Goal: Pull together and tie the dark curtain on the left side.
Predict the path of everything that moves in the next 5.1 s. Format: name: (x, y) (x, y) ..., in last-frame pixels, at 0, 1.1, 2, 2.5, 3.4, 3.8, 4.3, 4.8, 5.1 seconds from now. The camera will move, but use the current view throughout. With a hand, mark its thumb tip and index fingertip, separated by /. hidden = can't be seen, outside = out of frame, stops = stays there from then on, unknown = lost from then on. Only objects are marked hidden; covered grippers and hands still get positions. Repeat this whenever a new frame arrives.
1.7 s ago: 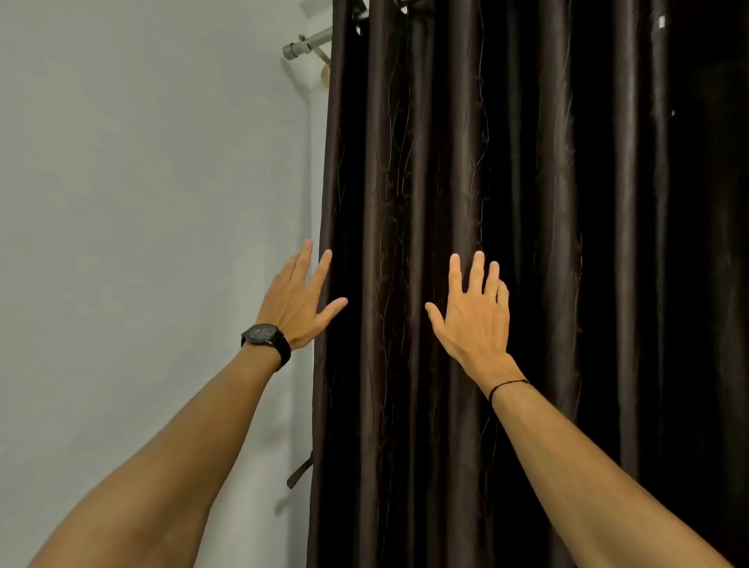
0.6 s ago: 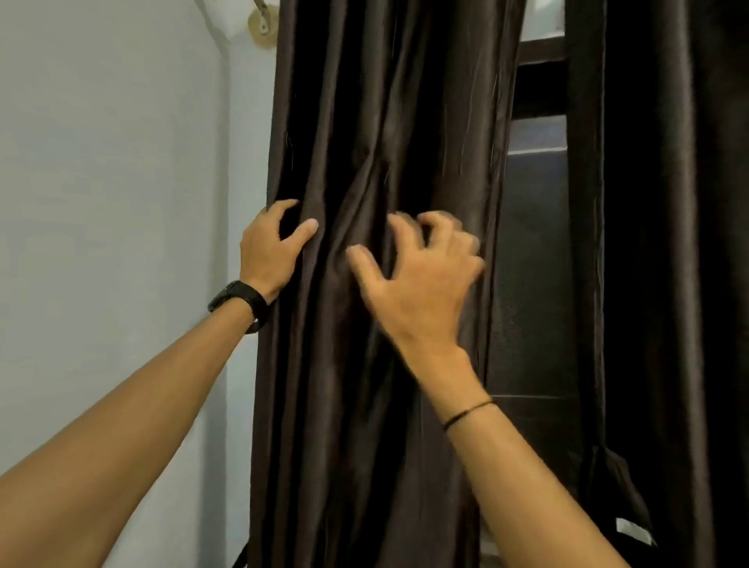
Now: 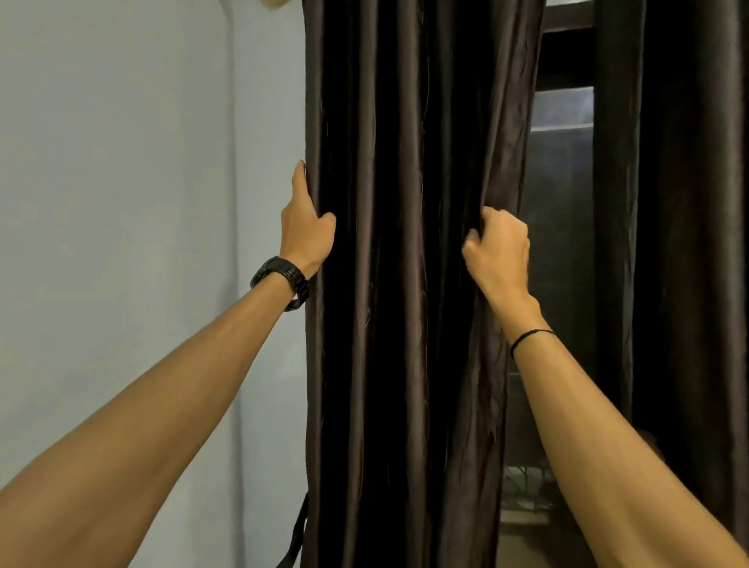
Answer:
dark brown curtain: (410, 281) (371, 411) (368, 435) (373, 447) (363, 478) (365, 486) (365, 475) (379, 476) (383, 492)
dark fabric tie strap: (296, 535) (296, 535) hidden hidden (341, 514) (363, 516) (393, 539) (408, 531) (410, 529)
left hand: (326, 222)/(304, 163) (336, 464)/(364, 414) (368, 497)/(358, 482) (373, 493)/(362, 468) (343, 523)/(355, 534) (346, 551)/(351, 522) (367, 538)/(384, 523) (399, 521)/(391, 522) (401, 517)/(406, 517)
right hand: (476, 234)/(476, 235) (335, 457)/(385, 389) (421, 485)/(403, 473) (388, 508)/(402, 534) (356, 521)/(339, 521) (356, 499)/(361, 484) (374, 491)/(382, 488) (395, 517)/(403, 510) (406, 544)/(406, 528)

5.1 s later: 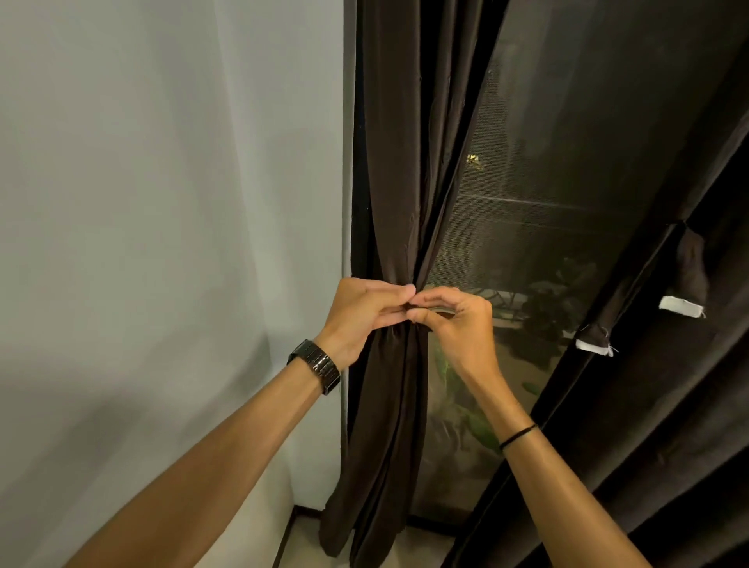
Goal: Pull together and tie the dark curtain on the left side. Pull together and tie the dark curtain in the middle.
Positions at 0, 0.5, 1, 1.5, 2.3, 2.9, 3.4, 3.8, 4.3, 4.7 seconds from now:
dark brown curtain: (392, 269) (395, 264) (393, 281) (396, 283) (391, 281) (380, 292) outside stops
dark brown curtain: (655, 375) (655, 375) (655, 375) (655, 375) (655, 375) (655, 375) (655, 375) (655, 375) outside outside
dark fabric tie strap: (412, 308) (414, 309) (412, 319) (407, 319) (400, 321) (374, 306) (407, 301) stops
left hand: (407, 293)/(412, 294) (411, 329)/(410, 291) (404, 330)/(405, 298) (391, 319)/(395, 303) (405, 300)/(400, 289) (352, 290)/(345, 279) (469, 165)/(496, 95) (699, 77)/outside outside outside
right hand: (409, 314)/(411, 301) (408, 322)/(409, 295) (411, 325)/(410, 313) (412, 326)/(419, 328) (411, 326)/(406, 306) (416, 325)/(417, 323) (523, 187)/(573, 128) outside outside outside

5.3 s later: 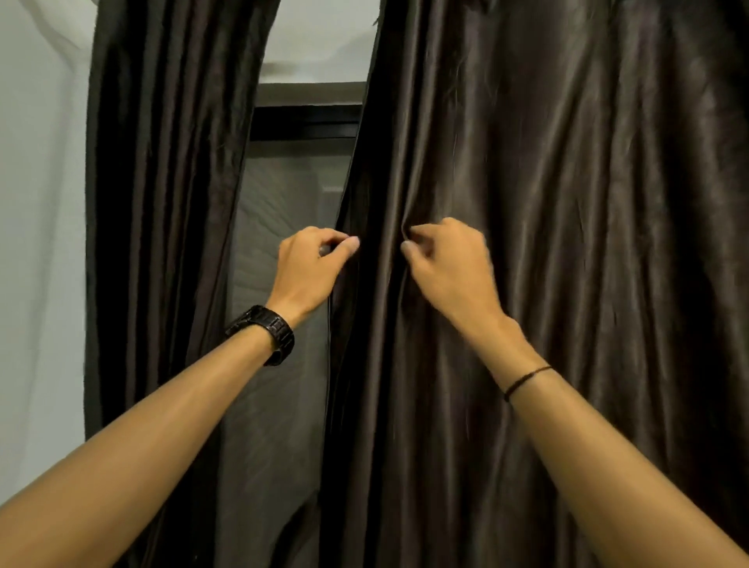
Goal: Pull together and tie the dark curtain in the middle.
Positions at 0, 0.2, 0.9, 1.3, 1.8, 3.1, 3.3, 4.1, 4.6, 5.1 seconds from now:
dark brown curtain: (515, 281) (571, 291) (552, 282) (474, 299) (486, 328) (439, 444) (429, 451) (440, 528) (430, 519) (447, 508)
dark tie strap with white tips: (298, 527) (298, 527) (298, 527) (298, 527) (298, 527) (298, 527) outside outside outside (502, 555)
left hand: (356, 239)/(353, 244) (414, 225)/(393, 233) (390, 200)/(368, 243) (364, 210)/(367, 242) (413, 258)/(387, 225) (421, 483)/(382, 412) (422, 506)/(403, 523) outside outside/(461, 539) (477, 528)/(438, 507)
right hand: (409, 243)/(413, 254) (521, 226)/(542, 214) (499, 252)/(494, 259) (416, 232)/(407, 233) (531, 276)/(574, 235) (455, 517)/(497, 448) (467, 549)/(461, 483) outside outside (540, 542)/(542, 500)

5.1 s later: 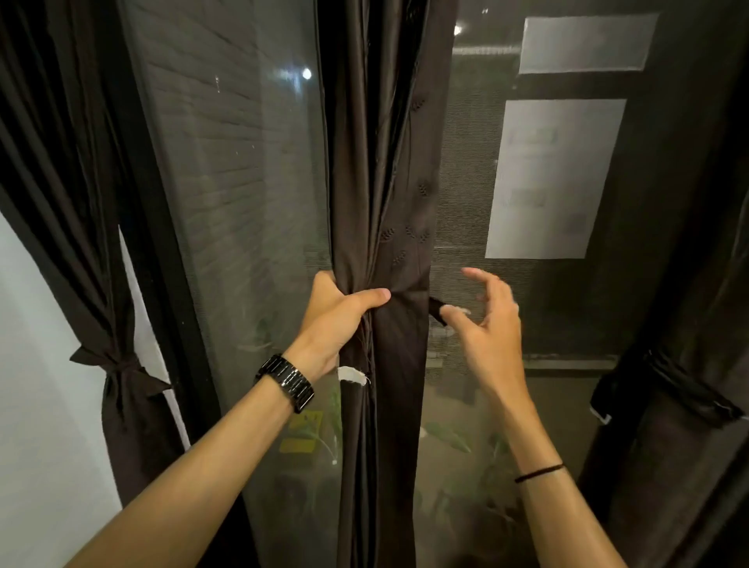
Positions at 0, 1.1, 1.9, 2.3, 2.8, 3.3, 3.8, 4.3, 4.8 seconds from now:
dark brown curtain: (380, 287) (367, 282) (363, 271) (382, 268) (398, 269) (398, 274) (361, 295) (478, 32) (478, 32)
dark tie strap with white tips: (398, 307) (350, 290) (356, 296) (370, 311) (386, 313) (410, 297) (364, 302) (390, 276) (390, 276)
left hand: (388, 292)/(355, 277) (362, 311)/(351, 295) (370, 300)/(369, 303) (375, 331)/(381, 323) (373, 328)/(392, 313) (388, 282)/(392, 283) (305, 281)/(315, 286) (380, 278)/(377, 214) (584, 205)/(599, 118)
right hand: (444, 303)/(455, 272) (356, 282)/(353, 290) (371, 300)/(357, 278) (392, 302)/(376, 295) (386, 328)/(381, 313) (415, 283)/(431, 289) (419, 315)/(431, 323) (402, 270)/(434, 208) (638, 182)/(703, 110)

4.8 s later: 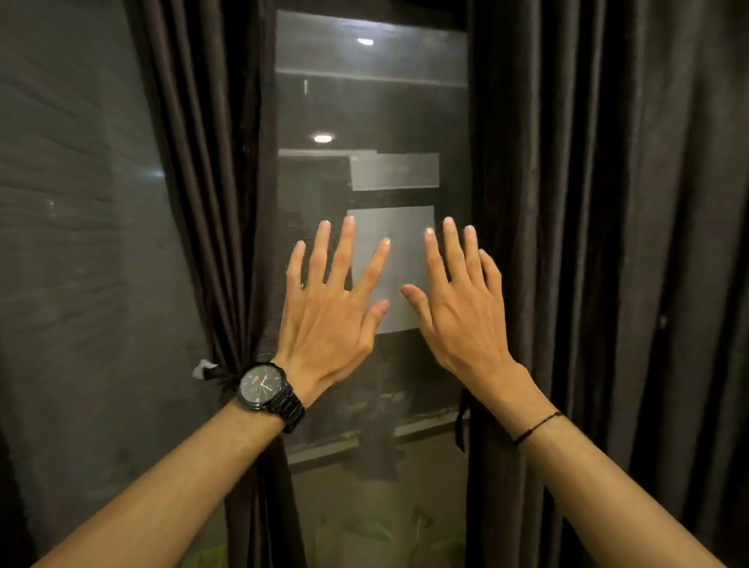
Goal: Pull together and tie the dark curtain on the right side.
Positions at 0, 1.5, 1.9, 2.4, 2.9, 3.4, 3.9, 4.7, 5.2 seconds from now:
dark brown curtain: (573, 293) (530, 188) (546, 181) (547, 179) (537, 184) (521, 219) (468, 262) (468, 335) (446, 378)
dark tie strap with white tips: (462, 422) (462, 422) (462, 422) (462, 422) (462, 422) (462, 422) (462, 422) (467, 406) (431, 416)
left hand: (381, 299)/(376, 241) (401, 100)/(377, 93) (420, 156)/(412, 179) (412, 162)/(412, 155) (430, 189)/(417, 148) (448, 226)/(433, 161) (411, 255)/(389, 191) (448, 378)/(453, 353) (427, 415)/(413, 412)
right hand: (408, 282)/(436, 233) (379, 185)/(378, 181) (502, 166)/(539, 133) (421, 170)/(418, 173) (540, 161)/(575, 128) (507, 211)/(499, 212) (427, 227)/(407, 205) (453, 402)/(450, 348) (458, 432)/(440, 394)

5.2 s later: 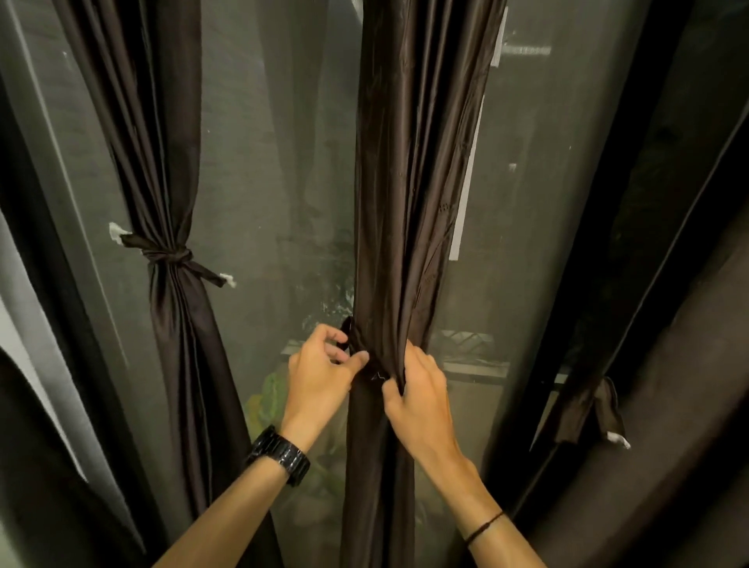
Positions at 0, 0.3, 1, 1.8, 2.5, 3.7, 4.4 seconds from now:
dark brown curtain: (394, 316) (394, 337) (412, 349) (419, 325) (401, 317) (436, 318) (439, 324)
dark tie strap with white tips: (360, 351) (375, 380) (419, 379) (466, 379) (401, 386) (454, 339) (448, 354)
left hand: (366, 351)/(349, 342) (403, 346)/(386, 328) (403, 341)/(382, 333) (391, 332)/(375, 335) (383, 331)/(388, 348) (450, 351)/(457, 349) (458, 376)/(436, 327)
right hand: (394, 380)/(388, 333) (383, 387)/(373, 355) (428, 329)/(415, 327) (436, 335)/(448, 347) (392, 375)/(377, 373) (450, 346)/(448, 335) (453, 350)/(442, 353)

